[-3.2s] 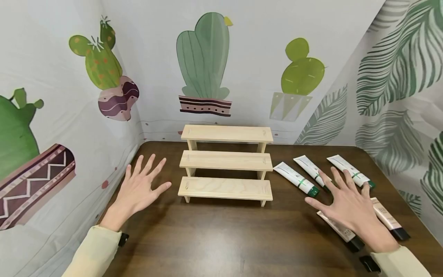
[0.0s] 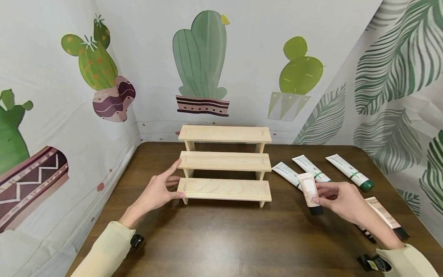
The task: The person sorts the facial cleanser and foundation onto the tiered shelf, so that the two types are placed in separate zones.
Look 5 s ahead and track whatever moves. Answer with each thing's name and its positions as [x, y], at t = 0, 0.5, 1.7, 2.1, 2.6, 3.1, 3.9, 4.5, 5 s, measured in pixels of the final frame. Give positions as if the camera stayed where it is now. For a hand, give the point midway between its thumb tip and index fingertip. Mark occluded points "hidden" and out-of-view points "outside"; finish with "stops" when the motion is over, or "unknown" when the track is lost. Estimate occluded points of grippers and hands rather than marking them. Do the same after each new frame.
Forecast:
beige foundation tube with black cap: [310, 194] [299, 182] [246, 134] [221, 121] [205, 117] [198, 116] stops
right hand: [314, 194] [304, 182] [249, 135] [223, 122] [207, 117] [200, 117] [206, 121] [226, 133] [261, 158]

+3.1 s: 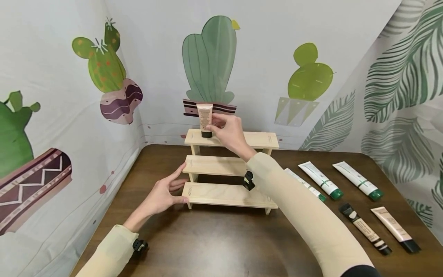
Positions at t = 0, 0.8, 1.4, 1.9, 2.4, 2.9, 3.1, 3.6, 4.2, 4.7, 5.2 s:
black and beige foundation tube: [365, 229] [365, 229] [365, 229] [365, 229] [365, 229] [365, 229] [365, 229] [376, 234] [371, 235] [368, 236] [367, 237]
right hand: [208, 121] [213, 125] [234, 137] [269, 164] [308, 188] [345, 205] [358, 213] [367, 225] [362, 226] [364, 227] [361, 230]

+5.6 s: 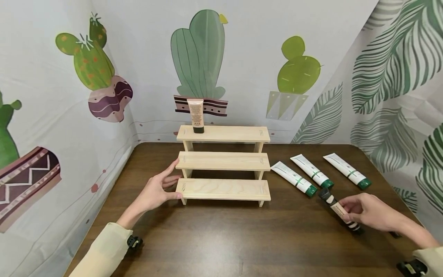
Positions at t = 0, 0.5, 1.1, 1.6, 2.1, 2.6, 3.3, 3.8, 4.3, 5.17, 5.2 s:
black and beige foundation tube: [340, 211] [319, 199] [292, 180] [280, 167] [265, 144] [241, 120] [223, 113] stops
right hand: [342, 212] [321, 200] [297, 182] [283, 169] [266, 147] [242, 124] [223, 116] stops

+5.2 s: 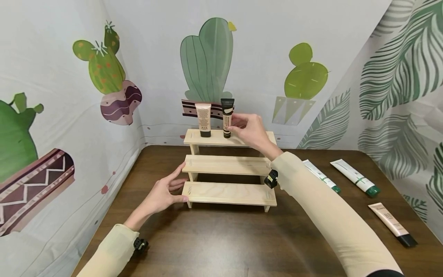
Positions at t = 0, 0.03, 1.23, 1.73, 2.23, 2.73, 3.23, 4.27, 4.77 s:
right hand: [229, 122] [230, 122] [277, 162] [313, 184] [345, 199] [381, 208] [397, 220] [388, 224] [387, 223]

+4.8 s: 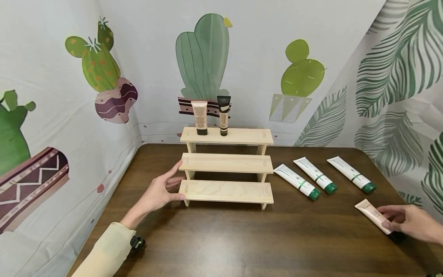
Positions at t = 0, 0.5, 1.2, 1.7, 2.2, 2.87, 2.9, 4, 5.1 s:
beige BB cream tube: [378, 219] [370, 215] [361, 210] [332, 189] [303, 167] [276, 139] [276, 138] [249, 118] [249, 119]

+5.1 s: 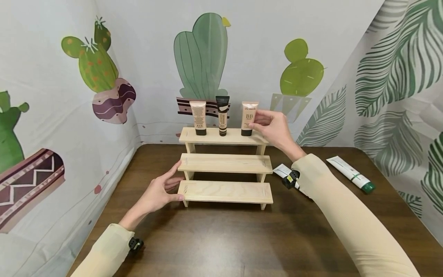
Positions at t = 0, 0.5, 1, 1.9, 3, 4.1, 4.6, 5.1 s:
white cleanser tube with green cap: [284, 172] [284, 172] [284, 172] [284, 172] [298, 185] [298, 189] stops
right hand: [251, 119] [258, 122] [281, 126] [298, 166] [301, 184] [303, 189] [304, 190] [305, 193]

